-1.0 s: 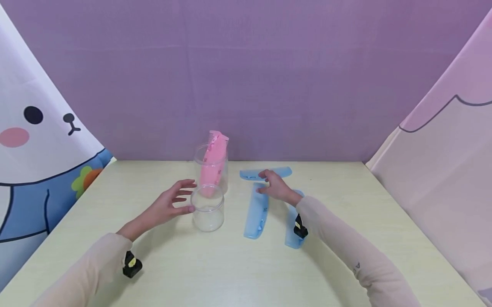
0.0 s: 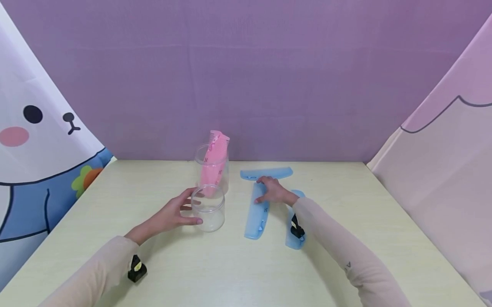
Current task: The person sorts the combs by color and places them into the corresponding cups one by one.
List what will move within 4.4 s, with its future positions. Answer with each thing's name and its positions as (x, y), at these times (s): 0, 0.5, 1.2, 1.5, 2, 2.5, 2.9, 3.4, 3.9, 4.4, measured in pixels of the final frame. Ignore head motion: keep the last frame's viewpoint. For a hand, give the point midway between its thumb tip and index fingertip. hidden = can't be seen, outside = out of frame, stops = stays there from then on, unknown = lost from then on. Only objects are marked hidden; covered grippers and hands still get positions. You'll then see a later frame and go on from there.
translucent blue comb: (258, 211) (258, 211) (258, 209) (258, 207) (258, 202) (256, 195) (256, 185) (254, 158) (241, 149) (221, 167)
right hand: (254, 191) (252, 191) (253, 186) (255, 184) (257, 175) (258, 165) (260, 154) (263, 128) (252, 120) (230, 135)

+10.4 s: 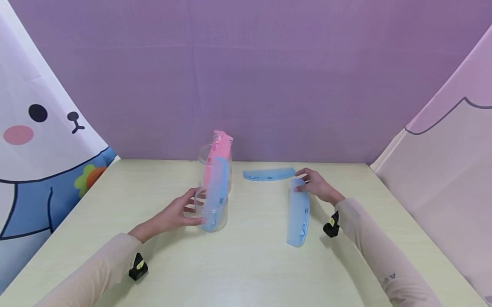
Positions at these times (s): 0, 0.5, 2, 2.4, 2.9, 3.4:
translucent blue comb: (299, 212) (297, 208) (276, 175) (264, 165) (247, 155) (225, 169)
right hand: (294, 183) (293, 178) (277, 145) (268, 134) (253, 123) (227, 138)

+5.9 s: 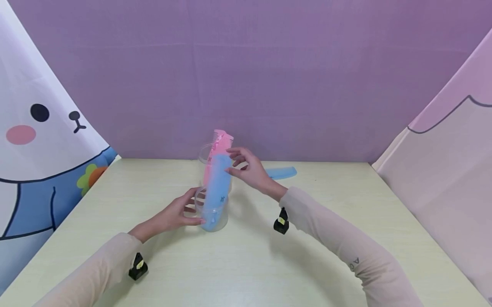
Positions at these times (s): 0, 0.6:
right hand: (225, 160) (250, 163)

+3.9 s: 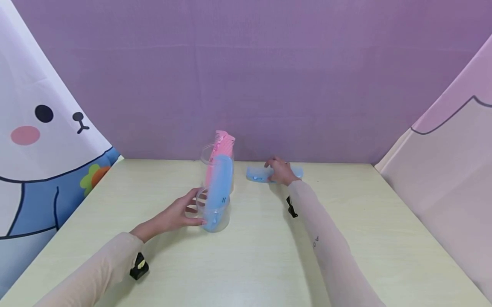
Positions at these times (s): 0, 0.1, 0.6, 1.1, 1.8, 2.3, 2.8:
translucent blue comb: (274, 175) (274, 175) (275, 176) (272, 175) (271, 169) (265, 167) (259, 166)
right hand: (264, 174) (265, 174) (267, 173) (268, 172) (266, 159) (264, 158) (260, 156)

